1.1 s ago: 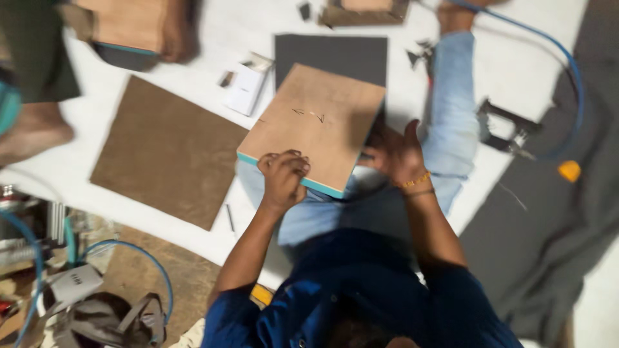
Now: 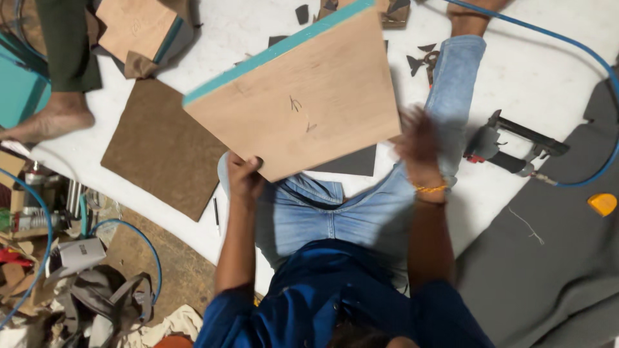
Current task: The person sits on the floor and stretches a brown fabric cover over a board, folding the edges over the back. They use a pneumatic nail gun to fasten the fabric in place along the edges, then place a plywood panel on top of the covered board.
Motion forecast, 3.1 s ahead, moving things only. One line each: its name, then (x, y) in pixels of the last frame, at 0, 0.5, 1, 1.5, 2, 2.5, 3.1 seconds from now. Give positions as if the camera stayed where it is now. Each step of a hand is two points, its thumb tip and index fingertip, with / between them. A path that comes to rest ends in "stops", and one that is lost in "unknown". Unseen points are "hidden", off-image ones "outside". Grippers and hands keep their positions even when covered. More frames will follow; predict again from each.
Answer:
plywood board with teal foam padding: (300, 95) (312, 89) (322, 104) (324, 105) (325, 105) (328, 107) (328, 111)
left hand: (255, 158)/(251, 138) (217, 34)/(241, 25) (292, 101)/(292, 91) (297, 98)/(294, 85) (297, 99)/(292, 92) (296, 103)/(286, 101) (298, 102)/(290, 96)
right hand: (399, 139)/(407, 110) (360, 95)/(358, 76) (345, 114)/(369, 98) (347, 115)/(364, 98) (346, 116)/(361, 96) (345, 115)/(355, 104) (347, 115)/(359, 100)

